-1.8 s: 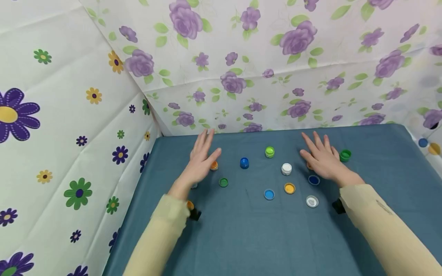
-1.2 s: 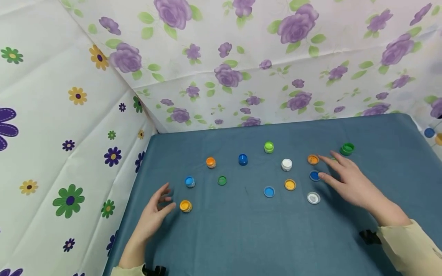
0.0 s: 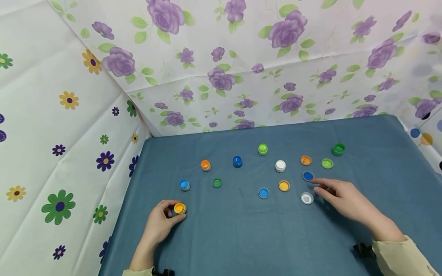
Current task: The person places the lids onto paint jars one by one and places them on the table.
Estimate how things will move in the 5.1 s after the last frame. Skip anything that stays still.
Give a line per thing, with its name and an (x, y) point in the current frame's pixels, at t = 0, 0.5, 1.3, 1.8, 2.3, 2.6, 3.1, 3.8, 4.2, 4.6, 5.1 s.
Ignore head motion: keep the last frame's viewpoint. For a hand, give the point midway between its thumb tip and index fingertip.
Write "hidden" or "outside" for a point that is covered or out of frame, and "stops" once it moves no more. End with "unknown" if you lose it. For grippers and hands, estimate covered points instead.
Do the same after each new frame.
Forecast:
yellow paint jar: (180, 209) (192, 200) (232, 192) (240, 190) (243, 191) (244, 192) (246, 194) stops
yellow jar lid: (284, 186) (284, 186) (284, 186) (284, 186) (285, 187) (281, 177) (260, 187) (253, 194) stops
left hand: (182, 207) (195, 198) (233, 190) (239, 190) (241, 190) (242, 191) stops
right hand: (306, 183) (305, 184) (312, 175) (280, 182) (277, 188) (270, 178) (260, 189) (246, 192) stops

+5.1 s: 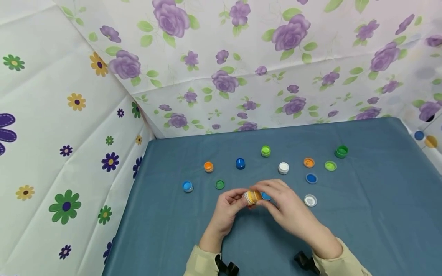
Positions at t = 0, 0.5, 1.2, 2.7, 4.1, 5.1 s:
right hand: (250, 195) (251, 192) (251, 197) (250, 190) (251, 195) (260, 200)

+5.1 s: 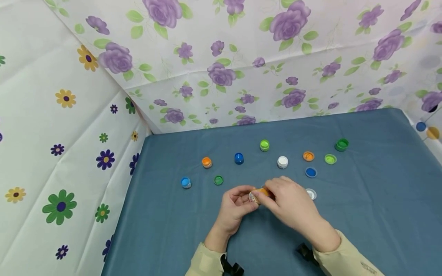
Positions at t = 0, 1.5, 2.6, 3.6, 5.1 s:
yellow paint jar: (254, 197) (253, 193) (258, 192) (243, 197) (248, 205)
yellow jar lid: (263, 192) (260, 190) (263, 186) (243, 195) (248, 203)
left hand: (253, 196) (251, 191) (258, 192) (244, 194) (246, 203)
right hand: (258, 197) (254, 189) (255, 186) (278, 185) (282, 190)

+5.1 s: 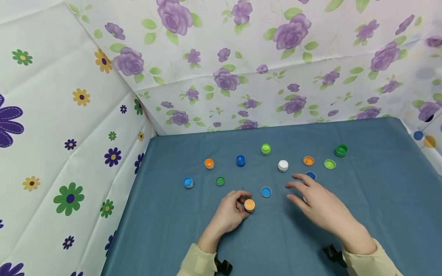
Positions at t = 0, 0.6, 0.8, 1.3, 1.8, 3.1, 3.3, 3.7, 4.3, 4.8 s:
light blue paint jar: (188, 182) (188, 182) (188, 182) (188, 182) (188, 183) (191, 177) (201, 177) (215, 177) (222, 179) (227, 182)
left hand: (246, 204) (224, 195) (207, 188) (183, 182) (187, 182) (193, 176) (202, 176) (214, 176) (221, 178) (225, 182)
right hand: (282, 191) (288, 190) (291, 190) (294, 190) (303, 185) (301, 190) (294, 191) (282, 193) (265, 190) (259, 191)

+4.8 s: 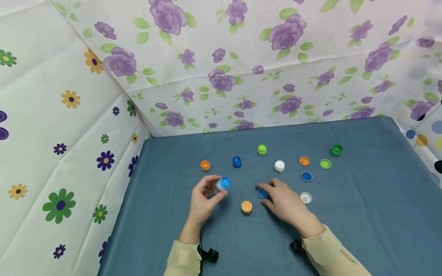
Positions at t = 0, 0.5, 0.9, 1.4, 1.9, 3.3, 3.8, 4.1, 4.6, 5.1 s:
light blue paint jar: (224, 184) (224, 184) (224, 184) (225, 184) (226, 184) (245, 192) (247, 192) (246, 193) (249, 196) (248, 191)
light blue jar lid: (263, 193) (264, 193) (265, 193) (268, 183) (270, 181) (253, 189) (252, 188) (250, 190) (257, 193) (252, 187)
left hand: (221, 184) (222, 185) (222, 185) (222, 185) (223, 185) (244, 190) (244, 190) (243, 189) (248, 196) (246, 190)
right hand: (256, 192) (259, 192) (259, 191) (262, 182) (261, 180) (247, 187) (245, 184) (244, 188) (251, 197) (251, 179)

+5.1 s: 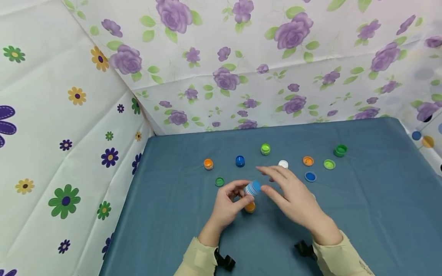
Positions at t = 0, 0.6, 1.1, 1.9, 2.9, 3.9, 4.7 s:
light blue paint jar: (251, 190) (253, 195) (254, 193) (254, 195) (253, 195) (253, 194) (259, 203)
light blue jar lid: (256, 186) (258, 191) (257, 190) (258, 191) (257, 191) (254, 190) (259, 200)
left hand: (249, 190) (251, 195) (251, 192) (251, 195) (250, 196) (254, 190) (261, 202)
right hand: (255, 178) (254, 194) (261, 179) (252, 193) (250, 191) (270, 181) (282, 186)

